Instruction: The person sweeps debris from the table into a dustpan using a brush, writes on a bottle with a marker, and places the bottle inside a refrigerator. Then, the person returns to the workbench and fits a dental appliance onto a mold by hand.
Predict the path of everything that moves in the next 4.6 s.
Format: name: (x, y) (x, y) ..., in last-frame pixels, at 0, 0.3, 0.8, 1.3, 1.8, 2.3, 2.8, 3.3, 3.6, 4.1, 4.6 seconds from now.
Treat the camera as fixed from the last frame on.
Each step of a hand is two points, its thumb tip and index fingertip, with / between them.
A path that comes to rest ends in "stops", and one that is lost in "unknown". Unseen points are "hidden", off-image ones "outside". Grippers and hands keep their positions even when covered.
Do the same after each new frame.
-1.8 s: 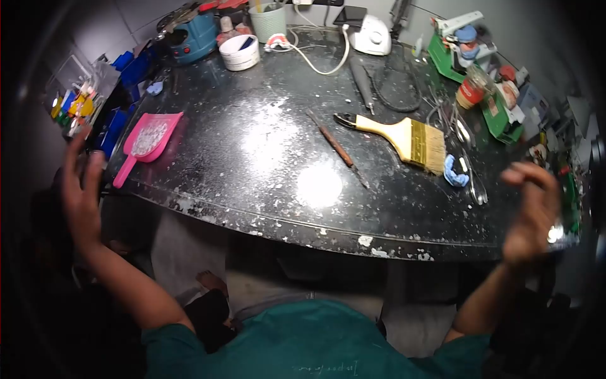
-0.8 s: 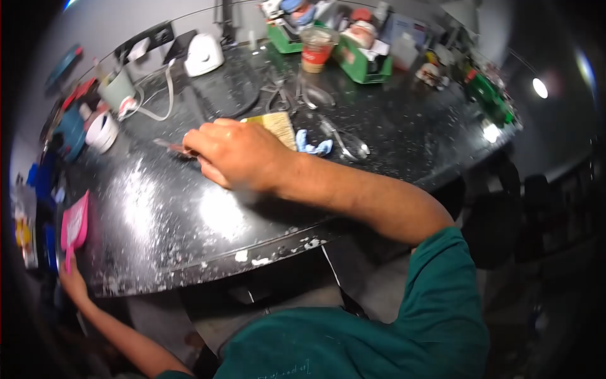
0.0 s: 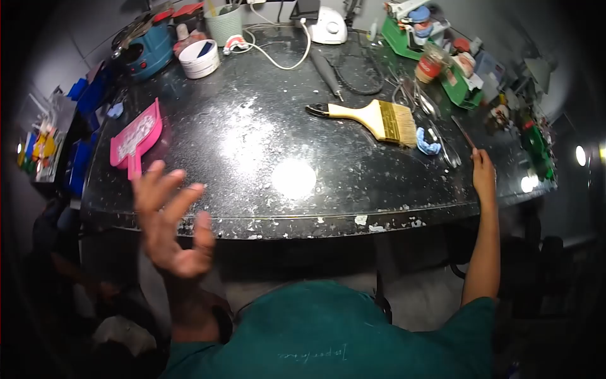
pink dustpan: (136, 137) (136, 137) (136, 136) (135, 161) (127, 185) (126, 263) (96, 249) (99, 231) (95, 234) (97, 230) (130, 199)
wide paintbrush with cream handle: (373, 117) (373, 117) (357, 111) (389, 91) (308, 83) (312, 169) (169, 171) (216, 110) (170, 148) (131, 128) (225, 38)
left hand: (194, 209)/(190, 186) (142, 193)/(128, 187) (138, 171)/(140, 182) (121, 182)/(129, 196) (134, 222)/(131, 224) (142, 304)/(134, 295) (115, 286)/(113, 282) (110, 267)/(111, 264) (103, 268)/(105, 267) (104, 264)/(106, 262) (122, 235)/(124, 228)
right hand: (476, 148)/(475, 155) (472, 146)/(474, 147) (347, 128)/(346, 105) (377, 68)/(383, 48) (289, 75)/(293, 63) (255, 140)/(255, 126) (122, 148)/(142, 129) (179, 76)/(196, 68) (149, 110)/(165, 105) (121, 100)/(133, 89) (210, 23)/(219, 13)

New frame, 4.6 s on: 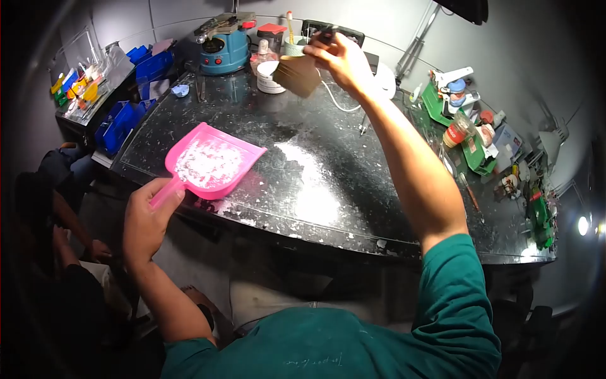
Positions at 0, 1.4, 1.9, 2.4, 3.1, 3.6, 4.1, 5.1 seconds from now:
pink dustpan: (208, 164) (240, 166) (257, 162) (257, 161) (247, 174) (248, 176) (249, 176) (212, 191)
wide paintbrush with cream handle: (303, 68) (291, 119) (283, 120) (283, 113) (315, 117) (288, 121) (287, 155) (331, 150)
left hand: (180, 193)/(180, 190) (204, 180)/(200, 161) (220, 173)/(219, 157) (216, 174)/(215, 157) (209, 189)/(206, 170) (211, 194)/(207, 174) (207, 194)/(206, 176) (174, 210)/(171, 189)
right hand: (308, 55)/(312, 48) (285, 127)/(290, 112) (271, 100)/(275, 86) (273, 76)/(278, 68) (292, 80)/(300, 78) (269, 111)/(276, 100) (255, 122)/(269, 116) (315, 108)/(326, 107)

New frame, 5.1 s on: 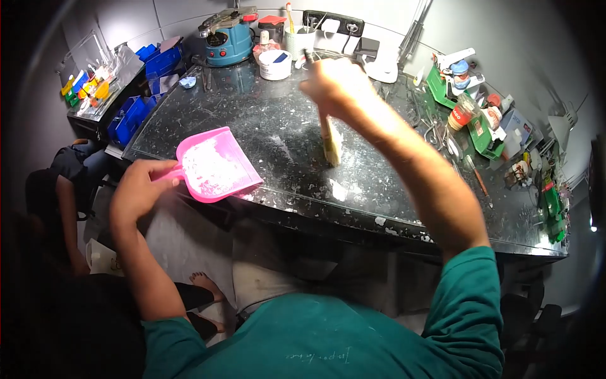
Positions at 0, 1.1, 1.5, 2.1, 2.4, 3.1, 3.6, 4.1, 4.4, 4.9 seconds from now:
pink dustpan: (212, 168) (203, 156) (203, 159) (188, 206) (170, 209) (157, 209) (180, 180) (203, 166) (219, 147) (254, 124)
wide paintbrush with cream handle: (325, 125) (286, 122) (250, 133) (168, 104) (174, 128) (207, 147) (342, 106) (333, 128) (367, 82) (383, 83)
left hand: (176, 184)/(175, 166) (171, 174)/(172, 156) (168, 177)/(171, 159) (173, 241)/(166, 225) (156, 248)/(149, 234) (137, 243)/(132, 231) (156, 212)/(151, 197) (171, 192)/(169, 176) (187, 175)/(183, 157) (214, 152)/(206, 134)
right hand: (306, 86)/(318, 85) (259, 86)/(268, 88) (219, 92)/(227, 93) (178, 71)/(177, 84) (183, 94)/(187, 108) (220, 111)/(224, 125) (363, 74)/(358, 85) (340, 100)/(333, 102) (366, 54)/(366, 61) (384, 84)/(382, 79)

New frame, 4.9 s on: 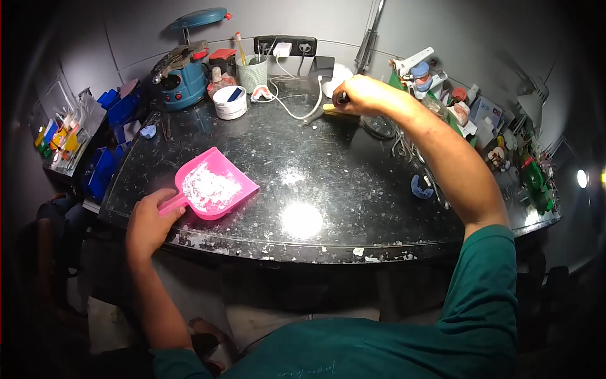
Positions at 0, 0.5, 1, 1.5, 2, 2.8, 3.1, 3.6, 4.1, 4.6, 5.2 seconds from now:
pink dustpan: (212, 186) (241, 184) (241, 184) (226, 205) (237, 207) (232, 209) (234, 197) (238, 194) (242, 186) (231, 186) (195, 176)
wide paintbrush with cream handle: (341, 107) (362, 106) (326, 108) (304, 117) (352, 143) (271, 148) (331, 142) (332, 145) (267, 158) (253, 146) (268, 143)
left hand: (182, 212)/(171, 194) (238, 180)/(236, 149) (180, 230)/(158, 204) (179, 216)/(177, 199) (190, 217)/(189, 198) (195, 217)/(192, 196) (192, 199)/(190, 187) (208, 188)/(191, 195) (215, 181)/(192, 181) (208, 186)/(190, 185) (183, 179)/(170, 173)
right hand: (342, 108)/(339, 103) (357, 98)/(360, 91) (328, 111)/(331, 103) (311, 109)/(315, 103) (344, 110)/(361, 115) (275, 139)/(273, 133) (318, 117)/(329, 107) (318, 122)/(333, 117) (240, 122)/(259, 118) (236, 105)/(253, 104) (236, 106)/(248, 103)

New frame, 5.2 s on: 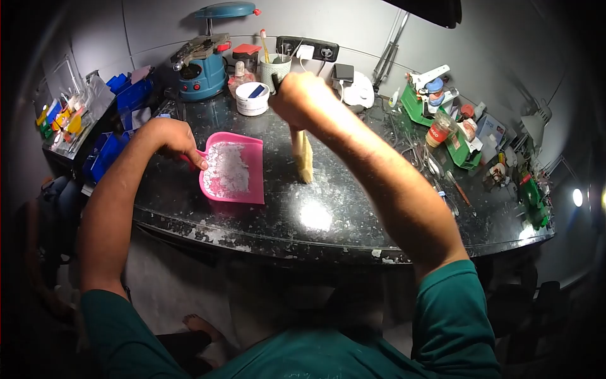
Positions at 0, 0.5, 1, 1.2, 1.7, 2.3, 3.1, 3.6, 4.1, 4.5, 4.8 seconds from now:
pink dustpan: (228, 169) (215, 162) (214, 164) (212, 166) (219, 175) (172, 160) (136, 220) (109, 237) (128, 216) (138, 208) (160, 194)
wide paintbrush with cream handle: (299, 142) (276, 140) (254, 158) (218, 136) (240, 121) (263, 91) (225, 118) (113, 176) (216, 140) (233, 139) (258, 159)
left hand: (205, 171)/(188, 164) (190, 162)/(176, 152) (188, 164)/(181, 158) (186, 168)/(178, 161) (191, 185)/(183, 186) (156, 192)/(157, 204) (136, 257)/(144, 262) (114, 270)/(124, 278) (127, 266)/(131, 269) (181, 218)/(211, 218) (210, 221)/(228, 205)
right hand: (271, 102)/(281, 101) (254, 93)/(264, 96) (229, 110)/(240, 110) (220, 83)/(235, 87) (235, 77)/(255, 82) (259, 68)/(271, 68) (223, 106)/(224, 103) (120, 166)/(117, 159) (225, 102)/(223, 106) (268, 168)/(257, 136) (222, 154)/(214, 134)

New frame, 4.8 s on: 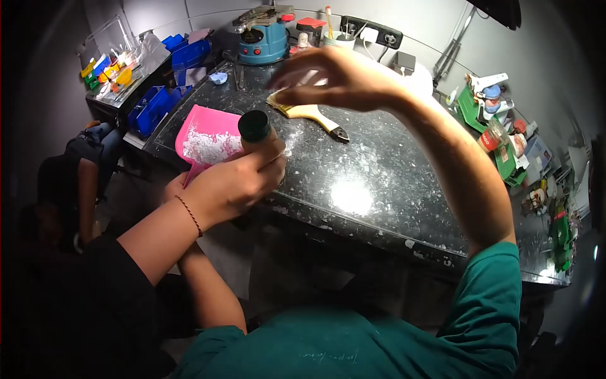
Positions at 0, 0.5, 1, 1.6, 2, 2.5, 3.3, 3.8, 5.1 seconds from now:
pink dustpan: (208, 139) (214, 145) (217, 143) (217, 152) (222, 160) (237, 181) (247, 172) (248, 173) (225, 242)
wide paintbrush with cream handle: (303, 110) (303, 110) (303, 110) (303, 110) (303, 110) (308, 105) (308, 87) (303, 101) (325, 162)
drink bottle with green cap: (259, 144) (276, 145) (342, 101) (381, 89) (385, 82) stops
left hand: (253, 175)/(275, 163) (200, 171)/(203, 183) (202, 172)/(203, 188) (198, 177)/(194, 184) (204, 200)/(195, 194) (206, 212)/(201, 207) (221, 189)/(212, 180) (221, 191)/(212, 183) (208, 270)/(198, 260)
right hand: (282, 105)/(275, 88) (274, 134)/(270, 115) (341, 68)/(354, 63) (377, 69)/(381, 53) (321, 134)/(324, 108) (323, 124)/(320, 96) (286, 82)/(304, 75) (290, 82)/(304, 82) (259, 115)/(272, 113)

